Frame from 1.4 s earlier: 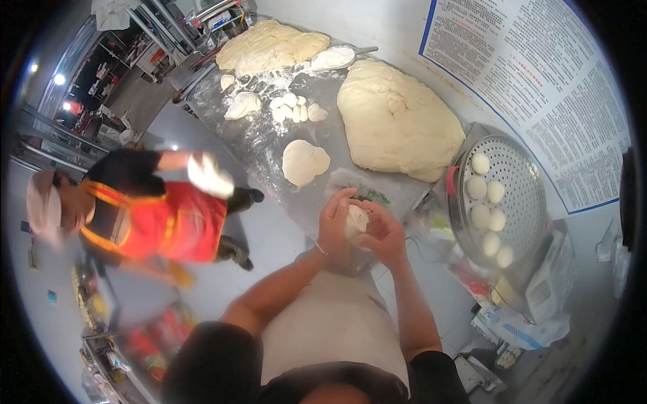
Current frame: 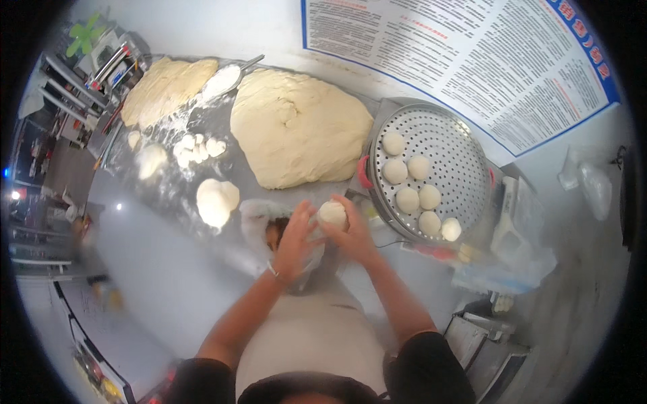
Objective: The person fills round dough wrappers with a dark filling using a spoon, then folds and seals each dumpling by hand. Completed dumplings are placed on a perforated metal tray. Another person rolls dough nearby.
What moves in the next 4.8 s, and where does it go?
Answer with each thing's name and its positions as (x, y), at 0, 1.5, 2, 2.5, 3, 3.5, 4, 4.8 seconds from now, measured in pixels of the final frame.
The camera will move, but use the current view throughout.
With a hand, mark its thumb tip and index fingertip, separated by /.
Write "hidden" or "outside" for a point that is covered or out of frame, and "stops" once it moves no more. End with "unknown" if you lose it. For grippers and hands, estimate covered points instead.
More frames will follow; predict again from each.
white pleated dumpling: (332, 214) (245, 268) (266, 254) (283, 246) (398, 165) (421, 141) (429, 136) (421, 139)
left hand: (306, 212)/(314, 203) (227, 257)/(240, 254) (251, 238)/(266, 237) (266, 224)/(288, 224) (278, 212)/(298, 209) (257, 231)/(275, 226) (245, 217)/(258, 211) (212, 189)/(207, 189)
right hand: (326, 226)/(333, 198) (291, 245)/(289, 244) (266, 251)/(262, 246) (291, 247)/(280, 226) (390, 172)/(392, 149) (415, 148)/(421, 131) (422, 144)/(430, 126) (302, 286)/(314, 285)

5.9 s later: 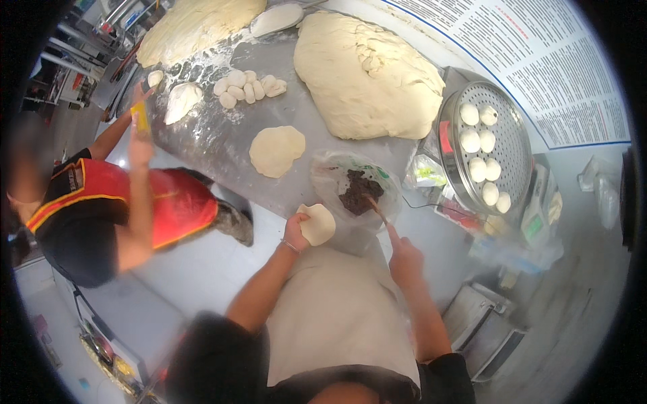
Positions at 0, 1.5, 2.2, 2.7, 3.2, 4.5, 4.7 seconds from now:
round dough wrapper / dumpling: (317, 224) (301, 218) (342, 200) (336, 196) (311, 204) (309, 213) (322, 199)
wooden spoon: (382, 215) (371, 211) (380, 208) (372, 211) (382, 197) stops
left hand: (306, 217)/(318, 206) (289, 214)/(299, 203) (324, 188)/(340, 179) (314, 192)/(329, 178) (292, 197)/(305, 186) (291, 205)/(307, 196) (301, 190)/(318, 180)
right hand: (398, 251)/(391, 227) (387, 231)/(378, 217) (399, 227)/(391, 211) (400, 230)/(385, 218) (407, 221)/(396, 203) (404, 217)/(393, 210) (407, 218)/(397, 206)

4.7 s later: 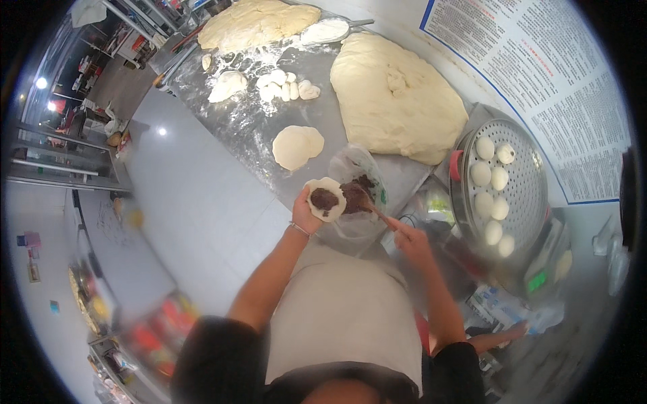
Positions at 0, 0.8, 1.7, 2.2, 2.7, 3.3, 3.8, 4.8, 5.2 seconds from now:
round dough wrapper / dumpling: (326, 199) (326, 191) (355, 208) (366, 213) (369, 223) (367, 216) (366, 214) (366, 214) (368, 201)
wooden spoon: (376, 210) (368, 216) (381, 227) (388, 233) stops
left hand: (307, 186)/(325, 181) (305, 185)/(320, 174) (347, 194)/(356, 189) (366, 200)/(374, 198) (376, 211)/(386, 209) (373, 210)/(381, 196) (360, 191)/(381, 203) (364, 188)/(381, 202) (360, 185)/(373, 182)
right hand: (399, 234)/(392, 220) (392, 240)/(384, 227) (380, 209)/(377, 198) (386, 210)/(386, 205) (384, 214)/(385, 209) (385, 210)/(386, 207) (376, 216)/(378, 205) (372, 213)/(372, 202) (380, 201)/(380, 200)

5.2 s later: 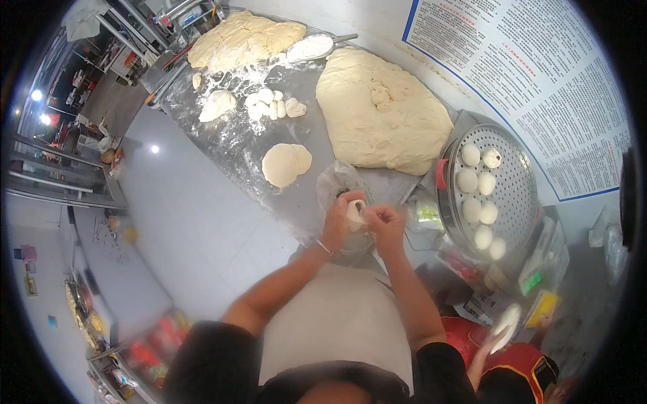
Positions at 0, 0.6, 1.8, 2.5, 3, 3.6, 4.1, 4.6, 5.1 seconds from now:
round dough wrapper / dumpling: (356, 214) (352, 218) (309, 209) (304, 222) (330, 216) (342, 217) (452, 206) (501, 179) (505, 178)
left hand: (347, 199)/(360, 195) (358, 197)/(364, 203) (291, 186)/(314, 193) (288, 202)/(307, 206) (322, 192)/(339, 204) (337, 186)/(357, 200) (364, 189)/(379, 195) (337, 198)/(354, 202) (335, 204)/(347, 204)
right hand: (368, 213)/(367, 212) (359, 225)/(357, 210) (351, 225)/(350, 221) (346, 219)/(347, 215) (343, 218)/(339, 212) (361, 235)/(360, 210) (443, 214)/(457, 192) (495, 180)/(507, 173) (500, 182)/(514, 175)

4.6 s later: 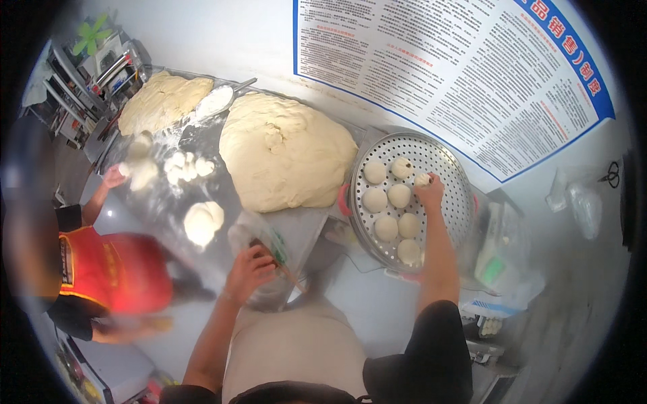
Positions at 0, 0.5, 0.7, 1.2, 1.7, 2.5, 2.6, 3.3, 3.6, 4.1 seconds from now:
round dough wrapper: hidden hidden (197, 223) (212, 225) (206, 224) (245, 290) (247, 289) (252, 289) (255, 284) (263, 277)
wooden spoon: (286, 273) (286, 273) (286, 273) (292, 273) (272, 261) (278, 269) (278, 269) (275, 268) (277, 266) (282, 262)
left hand: (241, 250)/(261, 249) (244, 254)/(259, 251) (215, 237)/(217, 235) (208, 226)/(202, 217) (206, 227)/(200, 218) (239, 288)/(248, 276) (241, 286)/(250, 275) (246, 288)/(254, 279) (247, 283)/(255, 272) (266, 282)/(263, 271)
right hand: (416, 187)/(430, 175) (425, 186)/(440, 174) (384, 211)/(386, 203) (305, 293)/(315, 285) (293, 276)/(292, 267) (308, 296)/(298, 278) (310, 298)/(300, 279) (305, 289)/(289, 272) (308, 284)/(293, 269) (306, 275)/(296, 267)

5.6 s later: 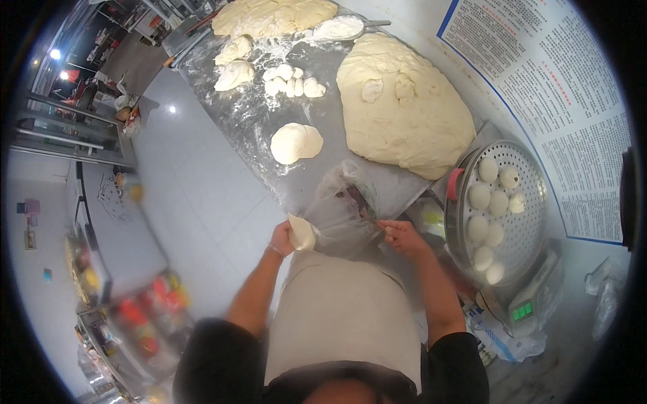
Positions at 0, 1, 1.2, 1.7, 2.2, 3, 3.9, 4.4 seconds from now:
round dough wrapper: (301, 232) (314, 221) (325, 223) (298, 232) (319, 224) (328, 222) (294, 218) (291, 216)
wooden spoon: (372, 219) (373, 217) (373, 218) (370, 216) (370, 223) (366, 233) (371, 228) (376, 228)
left hand: (293, 222)/(303, 220) (302, 215)/(318, 208) (321, 217)/(329, 209) (299, 224)/(303, 220) (322, 220)/(326, 214) (332, 220)/(341, 215) (297, 217)/(306, 211) (295, 214)/(303, 208)
right hand: (386, 229)/(378, 224) (388, 234)/(383, 224) (386, 235)/(382, 224) (383, 241)/(377, 226) (378, 240)/(375, 231) (369, 257)/(371, 240) (380, 244)/(375, 235) (391, 244)/(384, 236)

